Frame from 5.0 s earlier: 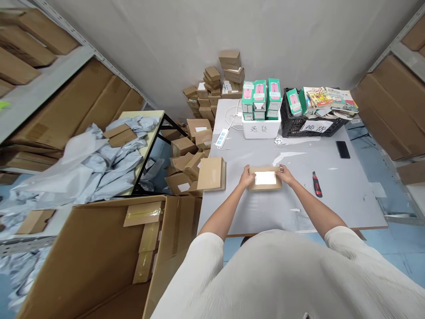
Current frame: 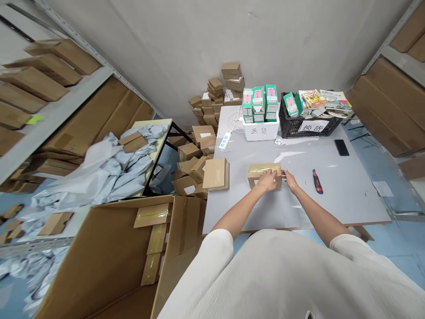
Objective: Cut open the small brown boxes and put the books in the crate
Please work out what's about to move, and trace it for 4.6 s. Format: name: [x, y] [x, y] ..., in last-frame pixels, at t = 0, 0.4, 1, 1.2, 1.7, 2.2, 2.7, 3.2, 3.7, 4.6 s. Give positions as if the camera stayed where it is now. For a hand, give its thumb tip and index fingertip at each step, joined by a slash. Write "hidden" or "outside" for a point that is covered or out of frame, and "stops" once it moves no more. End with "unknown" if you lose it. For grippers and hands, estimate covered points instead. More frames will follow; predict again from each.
small taped brown box with white label: [264, 175] [256, 175] [250, 174] [259, 172] [277, 171] [266, 175] [268, 177] stops
red and black utility knife: [317, 183] [317, 183] [317, 183] [317, 183] [317, 183] [317, 183] [317, 183] [317, 183] [316, 178] [291, 169]
left hand: [276, 183]/[277, 174] [271, 181]/[269, 168] [252, 176]/[249, 168] [259, 178]/[255, 168] [280, 175]/[282, 167] [257, 170]/[257, 165] [255, 180]/[255, 173] [258, 185]/[258, 175] stops
right hand: [284, 168]/[278, 171] [277, 165]/[269, 168] [260, 169]/[260, 170] [267, 168]/[268, 168] [289, 163]/[286, 163] [277, 172]/[277, 171] [281, 177]/[283, 172] [294, 179]/[293, 177] [311, 183]/[313, 181] [290, 172]/[288, 171]

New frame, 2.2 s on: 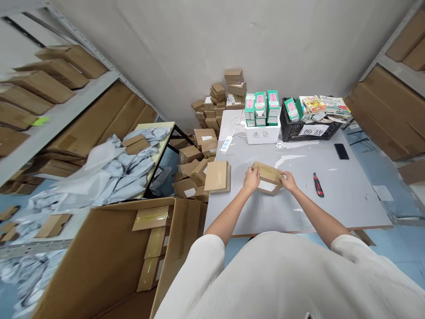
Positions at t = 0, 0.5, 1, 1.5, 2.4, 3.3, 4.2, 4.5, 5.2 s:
red and black utility knife: [318, 184] [318, 184] [318, 184] [317, 182] [292, 172] [269, 176] stops
left hand: [258, 173]/[259, 168] [257, 182]/[257, 175] [260, 188]/[259, 178] [259, 187]/[257, 178] [262, 186]/[258, 177] [262, 183]/[261, 177] [262, 183]/[261, 176] [261, 183]/[261, 177] [260, 184]/[262, 173]
right hand: [279, 175]/[279, 174] [283, 179]/[284, 175] [295, 182]/[294, 180] [312, 187]/[314, 184] [291, 174]/[289, 174] [272, 178]/[271, 179] stops

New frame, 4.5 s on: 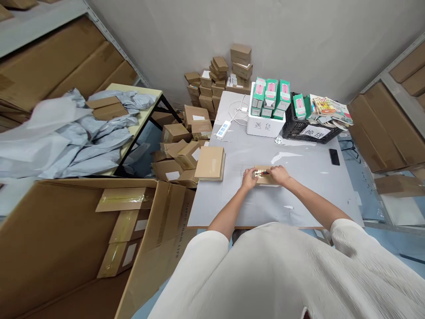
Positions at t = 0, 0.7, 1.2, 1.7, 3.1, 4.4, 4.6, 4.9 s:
red and black utility knife: [267, 172] [267, 173] [270, 173] [281, 174] [288, 173] [290, 173] [293, 173] [303, 177]
left hand: [256, 177]/[257, 171] [256, 178]/[259, 167] [256, 178]/[260, 167] [255, 178]/[260, 168] [268, 184]/[269, 175] stops
right hand: [271, 173]/[269, 174] [273, 174]/[270, 174] [275, 174]/[272, 174] [284, 175]/[282, 175] [289, 174]/[285, 174] [294, 175]/[288, 175] [296, 175]/[291, 176] [305, 177]/[301, 178]

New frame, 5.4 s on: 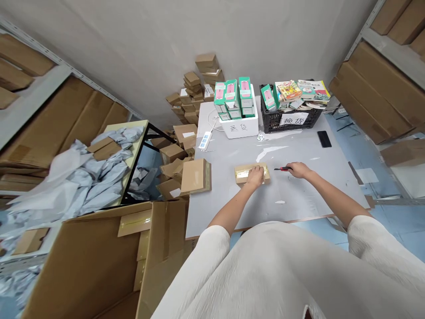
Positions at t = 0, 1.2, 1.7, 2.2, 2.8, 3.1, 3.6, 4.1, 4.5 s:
red and black utility knife: [284, 168] [273, 170] [277, 170] [272, 169] [276, 170] [282, 177] [281, 180] stops
right hand: [289, 169]/[287, 170] [278, 170]/[275, 171] [280, 171]/[277, 173] [278, 168]/[275, 171] [280, 175]/[279, 173] [278, 181]/[280, 180] [276, 182]/[278, 183] stops

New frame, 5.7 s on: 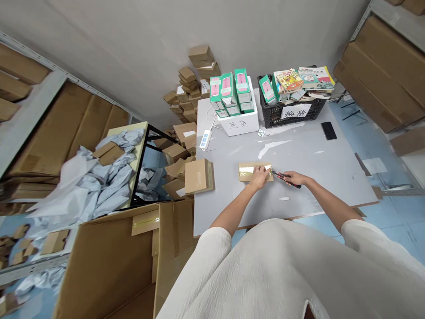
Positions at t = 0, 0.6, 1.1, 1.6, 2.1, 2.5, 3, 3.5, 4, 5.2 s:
red and black utility knife: [286, 178] [284, 179] [284, 180] [285, 180] [284, 173] [282, 170] [281, 172] [285, 177] [286, 179] [281, 173]
left hand: [265, 181]/[270, 172] [265, 181]/[270, 172] [265, 181]/[269, 172] [268, 180]/[270, 172] [268, 180]/[271, 173] [269, 180]/[271, 174] [270, 181]/[271, 174] [268, 181]/[271, 174] [269, 180]/[272, 174] [265, 171]/[263, 164]
right hand: [281, 180]/[283, 180] [280, 180]/[281, 180] [279, 181]/[282, 181] [281, 182]/[284, 183] [283, 177]/[283, 178] [282, 175]/[281, 174] [281, 179]/[283, 177] [280, 181]/[283, 180] [280, 182]/[282, 182] [282, 175]/[279, 171]

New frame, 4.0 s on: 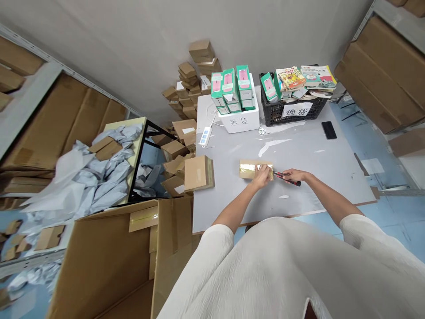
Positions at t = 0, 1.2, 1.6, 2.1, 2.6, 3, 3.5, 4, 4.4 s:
red and black utility knife: [286, 177] [281, 171] [281, 171] [280, 171] [288, 162] [285, 169] [279, 161] [261, 162] [261, 168]
left hand: [269, 179]/[271, 173] [265, 170]/[263, 162] [265, 167]/[264, 161] [264, 167]/[264, 158] [265, 169]/[264, 159] [264, 168]/[264, 160] [263, 173]/[261, 164] [255, 177]/[255, 175] [252, 171]/[251, 167]
right hand: [279, 181]/[282, 180] [282, 173]/[278, 169] [282, 174]/[278, 170] [281, 173]/[277, 168] [289, 167]/[286, 162] [286, 172]/[283, 168] [279, 164]/[277, 161] [262, 165]/[263, 165] [262, 170]/[263, 172]

